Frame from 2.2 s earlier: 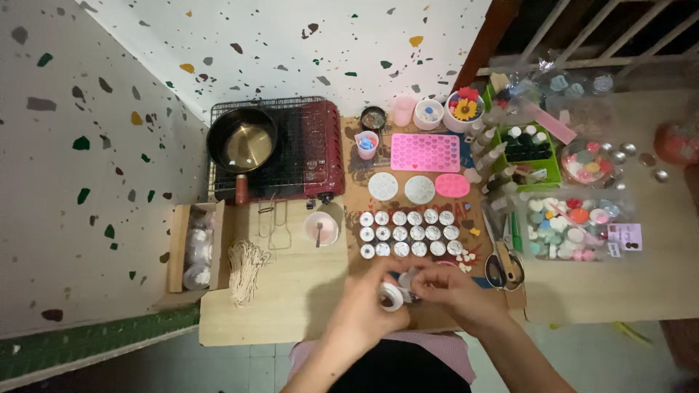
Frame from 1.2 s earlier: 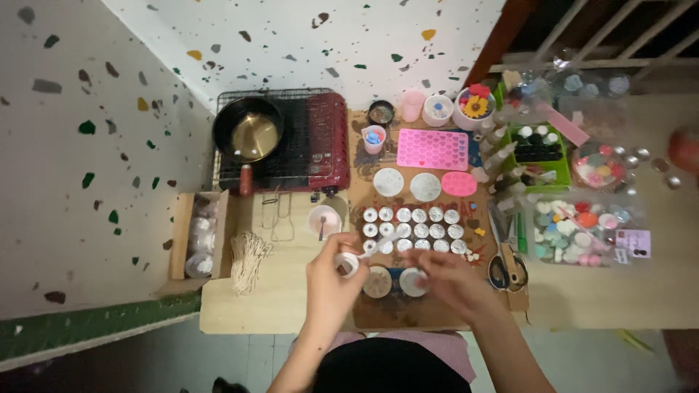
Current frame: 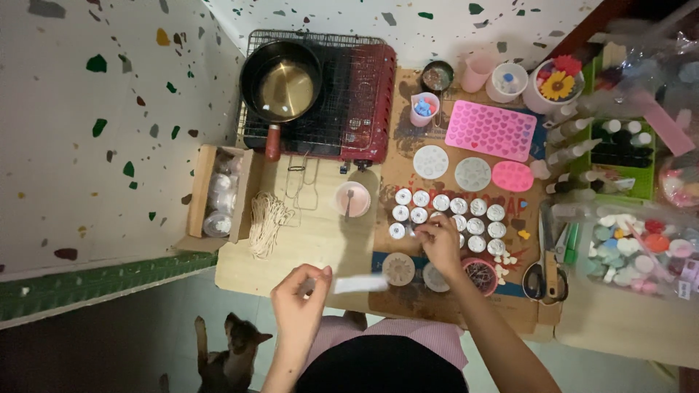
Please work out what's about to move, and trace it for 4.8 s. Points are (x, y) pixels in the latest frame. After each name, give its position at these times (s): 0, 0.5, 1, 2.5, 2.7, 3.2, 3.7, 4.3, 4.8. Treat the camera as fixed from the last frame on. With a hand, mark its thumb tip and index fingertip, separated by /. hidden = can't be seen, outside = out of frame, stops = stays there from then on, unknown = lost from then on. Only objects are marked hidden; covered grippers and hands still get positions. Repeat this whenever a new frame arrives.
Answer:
white roll of adhesive dots with backing strip: (309, 286) (394, 280) (408, 319) (409, 320) (408, 319) (341, 278) (330, 284) (372, 282) (402, 298)
small metal tealight cup: (415, 230) (413, 262) (445, 325) (445, 317) (439, 312) (426, 247) (417, 236) (422, 240) (422, 240)
left hand: (327, 273)/(327, 284) (408, 252)/(414, 249) (420, 295)/(433, 280) (422, 294)/(432, 306) (420, 295)/(430, 294) (335, 259)/(351, 255) (326, 279)/(337, 259) (375, 261)/(375, 255) (403, 269)/(407, 272)
right hand: (420, 235)/(417, 230) (421, 263)/(421, 261) (446, 320)/(445, 310) (441, 314)/(444, 306) (434, 313)/(435, 303) (426, 244)/(425, 241) (420, 236)/(419, 233) (486, 290)/(492, 289) (481, 288)/(480, 284)

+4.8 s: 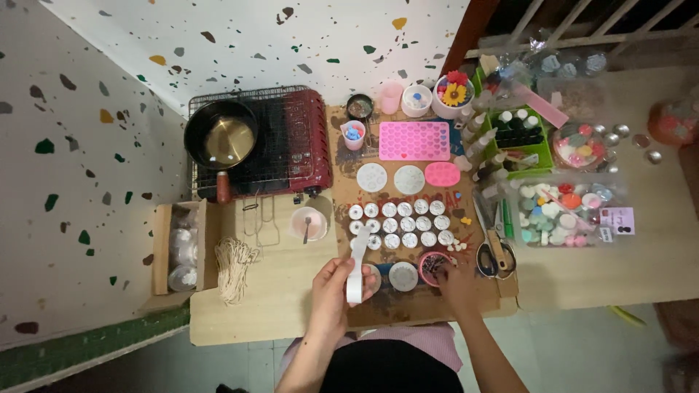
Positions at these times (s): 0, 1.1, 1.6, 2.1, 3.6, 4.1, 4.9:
white roll of adhesive dots with backing strip: (354, 288) (359, 288) (362, 287) (375, 283) (412, 293) (409, 285) (376, 291)
left hand: (349, 261)/(354, 264) (352, 263)/(360, 258) (358, 261)/(364, 257) (383, 258)/(382, 258) (416, 270)/(420, 272) (417, 287)/(413, 241) (384, 313)/(386, 265)
right hand: (440, 274)/(439, 271) (438, 267)/(443, 258) (437, 262)/(440, 260) (455, 270)/(454, 268) (427, 278)/(425, 269) (420, 290)/(415, 287) (427, 278)/(424, 270)

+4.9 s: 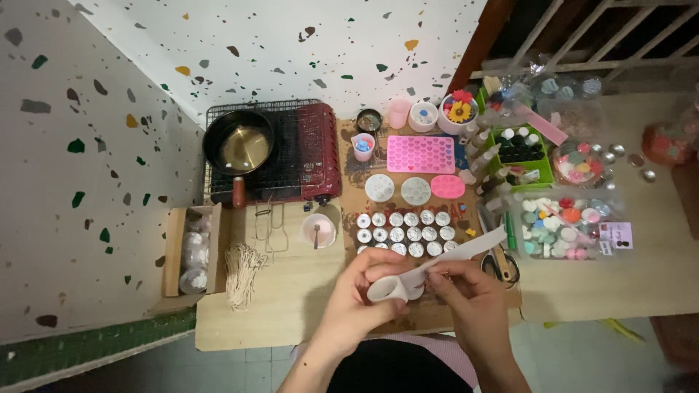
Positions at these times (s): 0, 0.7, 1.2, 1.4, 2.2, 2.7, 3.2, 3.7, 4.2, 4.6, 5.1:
white roll of adhesive dots with backing strip: (388, 290) (388, 290) (382, 278) (379, 280) (336, 262) (315, 258) (313, 253) (314, 257) (315, 259) (317, 259) (339, 268)
small metal wick tab: (426, 276) (413, 264) hidden hidden hidden (402, 221) hidden hidden hidden hidden hidden
left hand: (398, 310)/(400, 263) (404, 307)/(398, 254) (402, 289)/(383, 235) (397, 292)/(381, 234) (349, 269)/(328, 228) (314, 253)/(307, 235) (311, 252)/(304, 232) (315, 259)/(311, 235) (316, 261)/(312, 238) (318, 258)/(314, 238) (341, 251)/(338, 242)
right hand: (436, 280)/(433, 272) (414, 273)/(418, 266) (409, 261)/(408, 256) (407, 264)/(409, 261) (452, 233)/(438, 222) (403, 223)/(403, 219) (397, 220)/(396, 218) (396, 220)/(394, 218) (395, 220)/(392, 218) (397, 224)/(393, 218) (448, 276)/(440, 271)

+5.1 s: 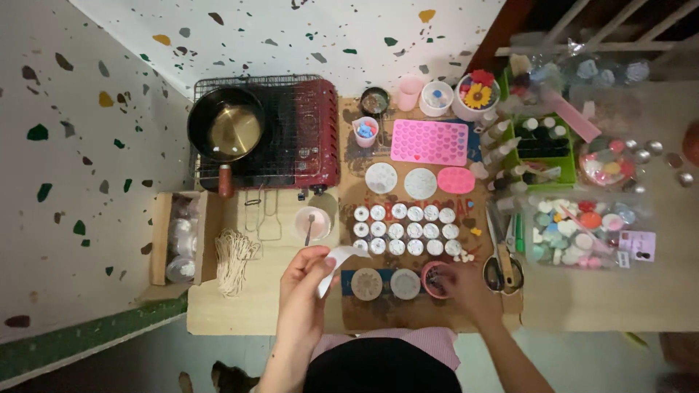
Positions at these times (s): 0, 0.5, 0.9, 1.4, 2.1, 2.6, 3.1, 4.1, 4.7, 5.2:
white roll of adhesive dots with backing strip: (325, 282) (359, 292) (383, 293) (397, 306) (410, 330) (405, 341) (405, 340) (397, 333) (398, 320) (355, 283)
small metal wick tab: hidden hidden hidden hidden (450, 320) (447, 320) (433, 324) hidden hidden hidden
left hand: (328, 263)/(326, 253) (360, 274)/(363, 265) (387, 285)/(382, 265) (392, 297)/(407, 278) (406, 345)/(409, 282) (398, 358)/(402, 289) (397, 352)/(399, 289) (391, 352)/(397, 279) (395, 340)/(390, 269) (351, 293)/(341, 242)
right hand: (446, 280)/(438, 273) (444, 283)/(444, 278) (451, 300)/(445, 294) outside (457, 322)/(452, 317) (453, 326)/(454, 319) (440, 328)/(441, 324) (435, 308)/(424, 298) (432, 295)/(420, 283) (457, 267)/(452, 258)

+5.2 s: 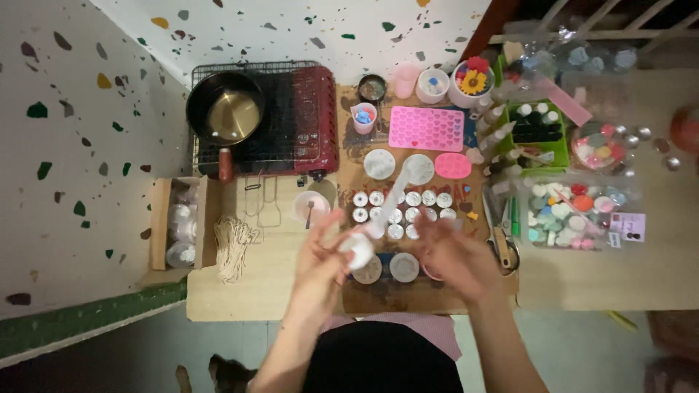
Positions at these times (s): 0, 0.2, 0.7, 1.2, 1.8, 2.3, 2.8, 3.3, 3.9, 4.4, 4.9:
white roll of adhesive dots with backing strip: (355, 251) (313, 229) (302, 220) (302, 220) (303, 223) (306, 221) (307, 221) (316, 225) (333, 242) (364, 250) (412, 273)
left hand: (351, 260)/(341, 213) (307, 230)/(293, 197) (294, 219)/(282, 196) (295, 223)/(283, 196) (296, 225)/(284, 198) (297, 222)/(286, 196) (299, 225)/(287, 197) (307, 227)/(296, 200) (320, 237)/(332, 216) (384, 256)/(377, 234) (406, 275)/(427, 253)
right hand: (454, 234)/(449, 225) (424, 208)/(429, 207) (394, 214)/(397, 211) (396, 212)/(397, 209) (396, 215)/(397, 211) (397, 212)/(397, 211) (397, 213)/(397, 211) (397, 216)/(397, 213) (432, 265)/(430, 258) (431, 265)/(432, 259) (416, 290)/(414, 282)

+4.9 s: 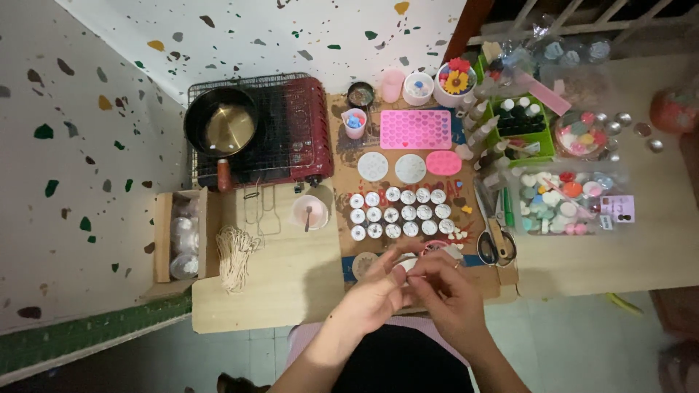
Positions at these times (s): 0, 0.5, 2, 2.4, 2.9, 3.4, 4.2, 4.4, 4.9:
white roll of adhesive dots with backing strip: (407, 267) (400, 276) (389, 282) (391, 281) (388, 275) (377, 279) (380, 278) (375, 284) (372, 285)
small metal wick tab: hidden (425, 293) (416, 267) (406, 256) hidden hidden hidden hidden (409, 264)
left hand: (402, 269)/(421, 249) (407, 277)/(407, 232) (392, 287)/(384, 230) (398, 288)/(381, 236) (398, 285)/(373, 223) (381, 287)/(368, 215) (389, 285)/(367, 217) (380, 290)/(367, 217) (372, 291)/(370, 220)
right hand: (413, 284)/(411, 277) (433, 298)/(429, 293) (421, 273)/(422, 265) (405, 267)/(412, 254) (405, 257)/(406, 247) (409, 253)/(395, 254) (404, 259)/(402, 251) (403, 262)/(404, 262) (414, 268)/(402, 260)

